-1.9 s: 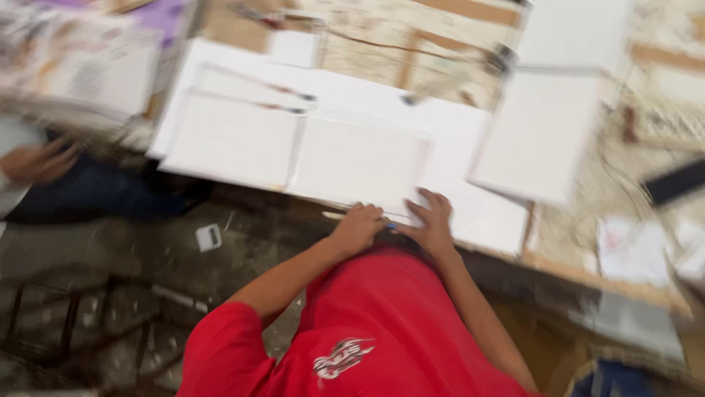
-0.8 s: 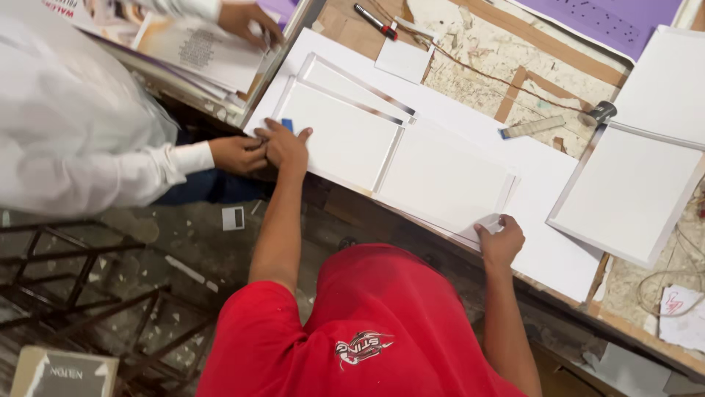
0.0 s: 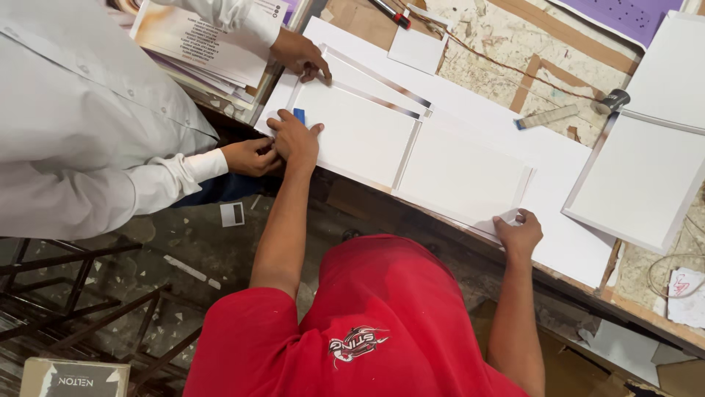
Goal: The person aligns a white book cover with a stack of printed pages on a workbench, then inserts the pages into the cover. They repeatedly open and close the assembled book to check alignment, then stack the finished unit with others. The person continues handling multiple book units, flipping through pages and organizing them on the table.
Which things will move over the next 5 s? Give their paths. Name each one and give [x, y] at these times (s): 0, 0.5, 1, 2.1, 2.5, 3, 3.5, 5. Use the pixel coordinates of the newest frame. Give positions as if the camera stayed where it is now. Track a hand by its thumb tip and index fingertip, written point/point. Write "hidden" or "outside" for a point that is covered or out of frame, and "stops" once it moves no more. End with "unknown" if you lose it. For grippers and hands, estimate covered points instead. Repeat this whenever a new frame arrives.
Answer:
white hard book cover: [407, 156] [406, 154] [407, 152] [407, 187] [407, 196] [411, 197] [415, 197] [419, 196]
blue-tipped flat scraper tool: [297, 119] [298, 120] [299, 120] [296, 141] [336, 149] [339, 135] [343, 119] [332, 157]
left hand: [321, 125]/[281, 117] [321, 126]/[283, 118] [322, 125]/[284, 116] [292, 117]/[285, 118] [322, 110]/[317, 110] [323, 112]/[317, 113] [350, 129]/[337, 119] [339, 131]/[332, 117]
right hand: [494, 216]/[521, 210] [496, 215]/[521, 212] [498, 212]/[522, 208] [370, 197]/[375, 157] [357, 207]/[359, 147] [358, 209]/[364, 147] [356, 207]/[363, 149] [346, 137]/[349, 114]

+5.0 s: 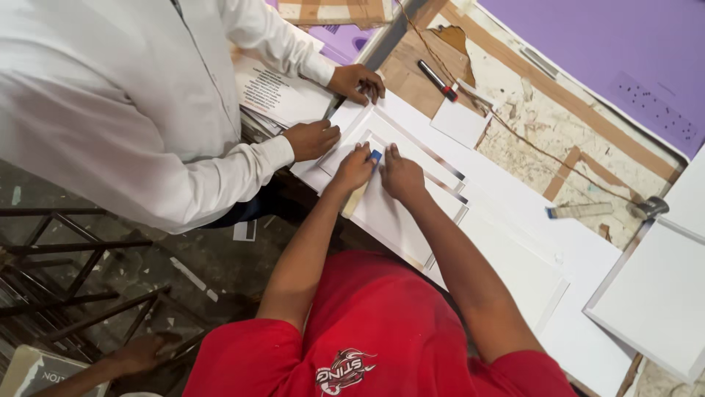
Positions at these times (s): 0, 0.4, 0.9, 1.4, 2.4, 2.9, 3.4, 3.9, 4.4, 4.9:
white hard book cover: [443, 238] [443, 239] [443, 235] [438, 207] [436, 204] [438, 206] stops
blue-tipped flat scraper tool: [362, 183] [361, 184] [361, 181] [366, 136] stops
left hand: [375, 160]/[369, 145] [374, 163]/[368, 148] [376, 157]/[367, 138] [368, 139]/[363, 128] [367, 138]/[363, 145] [369, 137]/[367, 134] [369, 135]/[365, 130] stops
right hand: [382, 168]/[389, 146] [380, 173]/[388, 147] [383, 171]/[390, 144] [391, 180]/[397, 154] stops

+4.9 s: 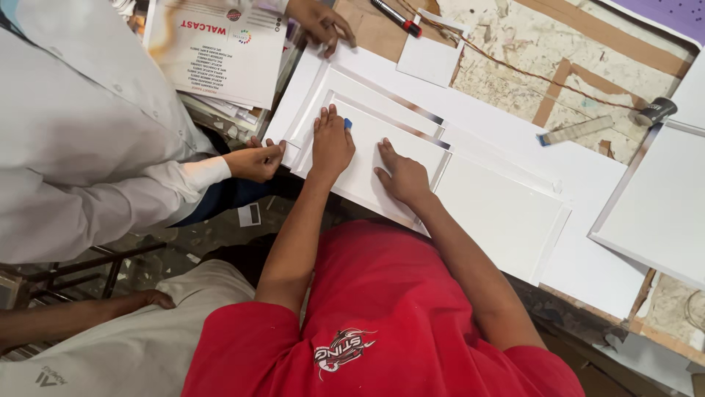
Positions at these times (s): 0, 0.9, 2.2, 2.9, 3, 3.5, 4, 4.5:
blue-tipped flat scraper tool: [347, 126] [347, 124] [348, 122] [311, 136] [314, 129] [396, 116] [328, 134] [330, 136]
left hand: [345, 129]/[340, 123] [346, 130]/[339, 118] [347, 127]/[343, 121] [328, 111]/[328, 111] [332, 106]/[333, 104] [402, 119]/[394, 119] [346, 112]/[341, 94] [348, 116]/[341, 97]
right hand: [379, 172]/[383, 143] [379, 170]/[382, 141] [381, 168]/[384, 140] [374, 181]/[395, 129] [375, 181]/[394, 128] [375, 169]/[395, 125] [382, 172]/[403, 118] [380, 174]/[403, 120]

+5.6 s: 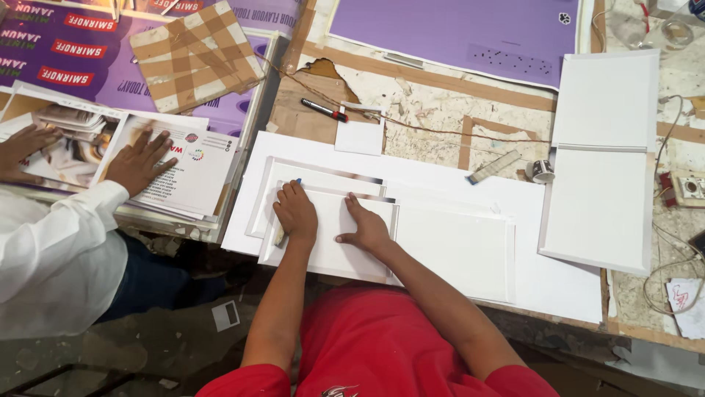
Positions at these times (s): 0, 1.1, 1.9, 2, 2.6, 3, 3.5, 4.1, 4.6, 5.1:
white hard book cover: [392, 243] [390, 247] [404, 229] [409, 233] [394, 219] [396, 228] [398, 223] [392, 217] [414, 213] [475, 219]
white hard book cover: [382, 191] [382, 191] [382, 191] [382, 191] [382, 191] [392, 185] [397, 180] [372, 176] [376, 169] hidden
blue-tipped flat scraper tool: [286, 217] [286, 216] [273, 177] [272, 180] [264, 176] [265, 179] [264, 174] [269, 173] [328, 170] hidden
left hand: [299, 197]/[291, 183] [301, 197]/[294, 185] [278, 178]/[268, 181] [279, 176]/[267, 183] [279, 172]/[257, 177] [281, 172]/[261, 177] [278, 168]/[260, 179] [286, 166]/[268, 177] [342, 183]/[330, 183] [498, 230]/[494, 223]
right hand: [337, 243]/[350, 197] [354, 248]/[361, 210] [487, 251]/[520, 260] [499, 249]/[532, 255] [491, 232]/[514, 231] [495, 245]/[504, 240] [455, 253]/[454, 248] [468, 241]/[496, 231] [503, 265]/[517, 248] outside

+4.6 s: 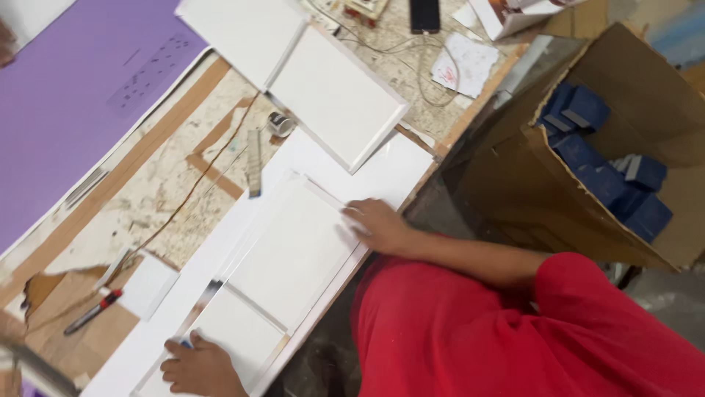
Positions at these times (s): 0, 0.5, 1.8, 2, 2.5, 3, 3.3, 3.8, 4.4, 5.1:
white hard book cover: [256, 308] [304, 248] stops
left hand: [208, 334]/[203, 346] [316, 220]/[308, 220] outside outside outside outside outside outside outside outside
right hand: [352, 231]/[341, 211] outside outside outside outside outside outside outside outside outside

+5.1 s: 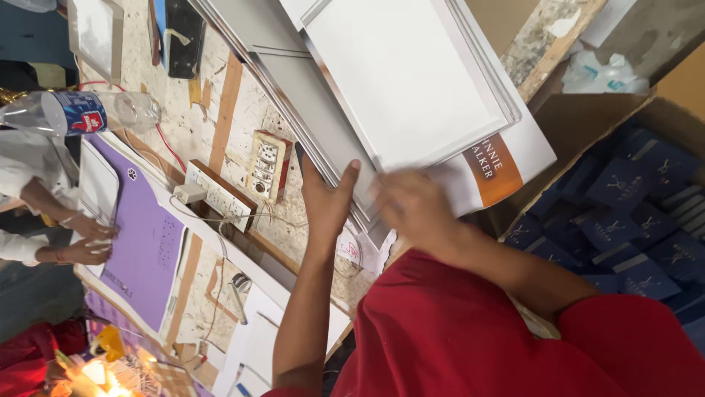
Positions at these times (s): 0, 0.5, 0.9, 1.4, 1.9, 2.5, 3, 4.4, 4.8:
stack of printed Walcast book covers: [314, 105] [322, 107] [328, 102] [343, 118] [329, 123] [338, 122] [330, 121] [326, 118] [319, 118]
left hand: [345, 167]/[319, 149] [353, 156]/[332, 134] [316, 153]/[327, 137] [361, 155]/[335, 133] [336, 156]/[339, 148] [347, 147]/[298, 127] [350, 145]/[303, 123] [341, 132]/[287, 118] [339, 130]/[286, 116]
right hand: [377, 198]/[376, 176] [443, 113]/[482, 76] [369, 220]/[368, 191] [452, 130]/[497, 98] [359, 226]/[357, 192] [465, 124]/[509, 101] [452, 115]/[492, 95] [429, 112]/[460, 90] [444, 101]/[473, 90]

